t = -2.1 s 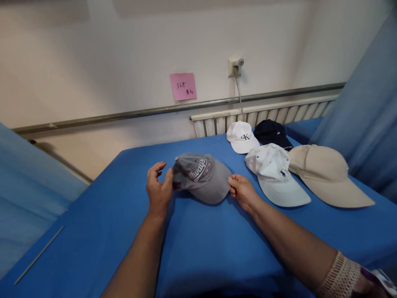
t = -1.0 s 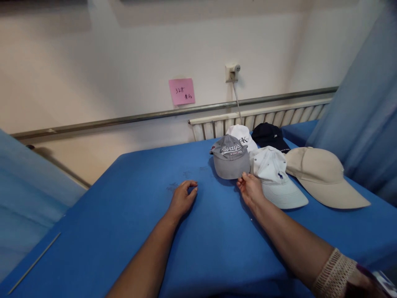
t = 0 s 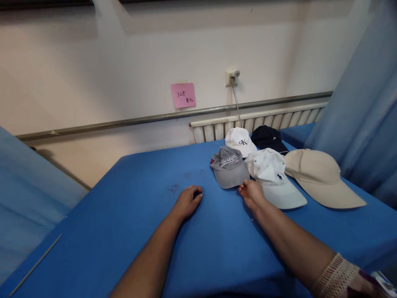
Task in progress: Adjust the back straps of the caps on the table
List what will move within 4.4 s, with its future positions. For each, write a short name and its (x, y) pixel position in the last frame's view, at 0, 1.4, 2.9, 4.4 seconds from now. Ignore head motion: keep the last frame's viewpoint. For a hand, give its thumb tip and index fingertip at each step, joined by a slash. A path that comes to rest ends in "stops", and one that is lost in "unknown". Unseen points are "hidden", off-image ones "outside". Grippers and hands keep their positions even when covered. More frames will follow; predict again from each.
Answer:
gray cap with white lettering: (230, 166) (230, 174) (223, 170) (223, 170)
left hand: (201, 195)/(203, 193) (202, 199)/(204, 196) (203, 200)/(204, 196) (198, 172)/(185, 154)
right hand: (241, 179)/(247, 181) (243, 186)/(248, 189) (238, 198)/(239, 197) (219, 170)/(228, 143)

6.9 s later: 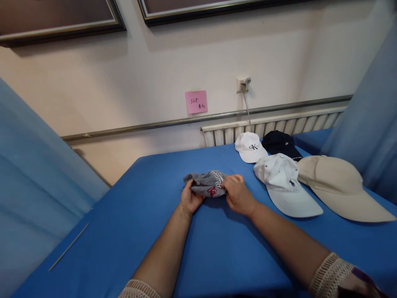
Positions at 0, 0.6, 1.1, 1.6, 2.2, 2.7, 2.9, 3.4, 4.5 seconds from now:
gray cap with white lettering: (209, 184) (228, 178) (231, 181) (231, 181) (231, 181) (228, 183) stops
left hand: (197, 179)/(201, 178) (205, 178)/(211, 175) (215, 185)/(213, 182) (223, 192)/(224, 184) (222, 193)/(222, 187) (222, 194)/(223, 188) stops
right hand: (230, 195)/(221, 190) (218, 192)/(214, 181) (230, 176)/(227, 183) (231, 177)/(230, 174) (225, 191)/(223, 186) (224, 192)/(224, 188) stops

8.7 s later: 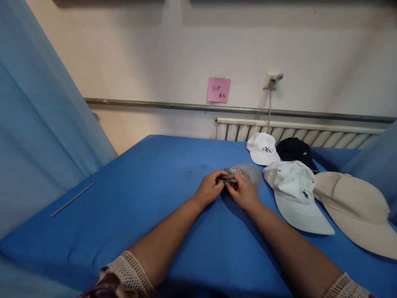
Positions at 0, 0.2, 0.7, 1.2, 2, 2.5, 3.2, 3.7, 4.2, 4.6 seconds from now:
gray cap with white lettering: (243, 172) (242, 172) (230, 184) (225, 180) (215, 165) (180, 164) stops
pale blue polo logo cap: (296, 195) (296, 195) (296, 195) (296, 195) (296, 195) (303, 190) (257, 180) stops
left hand: (223, 183)/(229, 179) (221, 183)/(228, 182) (200, 163)/(195, 155) (208, 179)/(212, 177) (205, 168)/(205, 166) (168, 157)/(169, 157) (221, 194)/(227, 189) (222, 184)/(221, 185) (226, 185)/(230, 184) (228, 186)/(227, 184)
right hand: (227, 184)/(228, 182) (229, 184)/(228, 182) (246, 172)/(247, 167) (248, 172)/(248, 171) (224, 181)/(226, 182) (276, 173)/(276, 168) (252, 179)/(245, 175) (233, 192)/(227, 184) stops

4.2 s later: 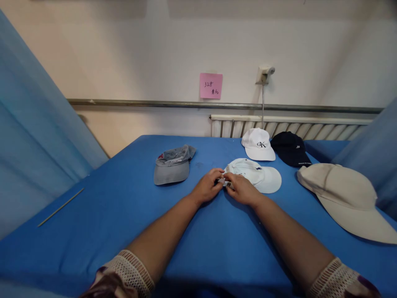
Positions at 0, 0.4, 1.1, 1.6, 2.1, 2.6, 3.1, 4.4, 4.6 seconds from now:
pale blue polo logo cap: (251, 175) (250, 175) (250, 174) (251, 176) (251, 176) (237, 179) (228, 163) hidden (174, 160)
left hand: (223, 183)/(226, 181) (224, 184)/(224, 182) (219, 181)/(222, 177) (220, 182)/(223, 179) (220, 183)/(222, 181) (209, 167)/(207, 177) (197, 163)/(195, 160) unknown
right hand: (228, 188)/(222, 179) (228, 186)/(222, 180) (225, 185)/(223, 176) (224, 187)/(220, 181) (223, 184)/(224, 181) (256, 162)/(256, 158) unknown

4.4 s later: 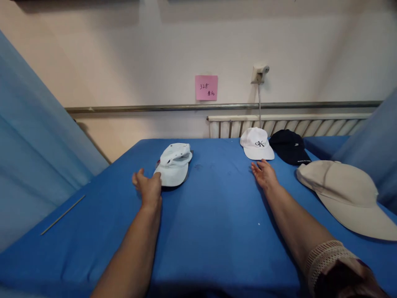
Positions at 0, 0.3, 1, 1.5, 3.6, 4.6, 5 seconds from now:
white CK cap: (256, 143) (257, 142) (239, 170) (238, 175) (237, 158) (172, 161) (175, 160)
right hand: (257, 163)/(263, 159) (261, 157)/(265, 156) (268, 166)/(269, 165) (224, 191)/(219, 188) (262, 165)/(260, 160) (222, 190)/(220, 190) (305, 203)/(315, 196)

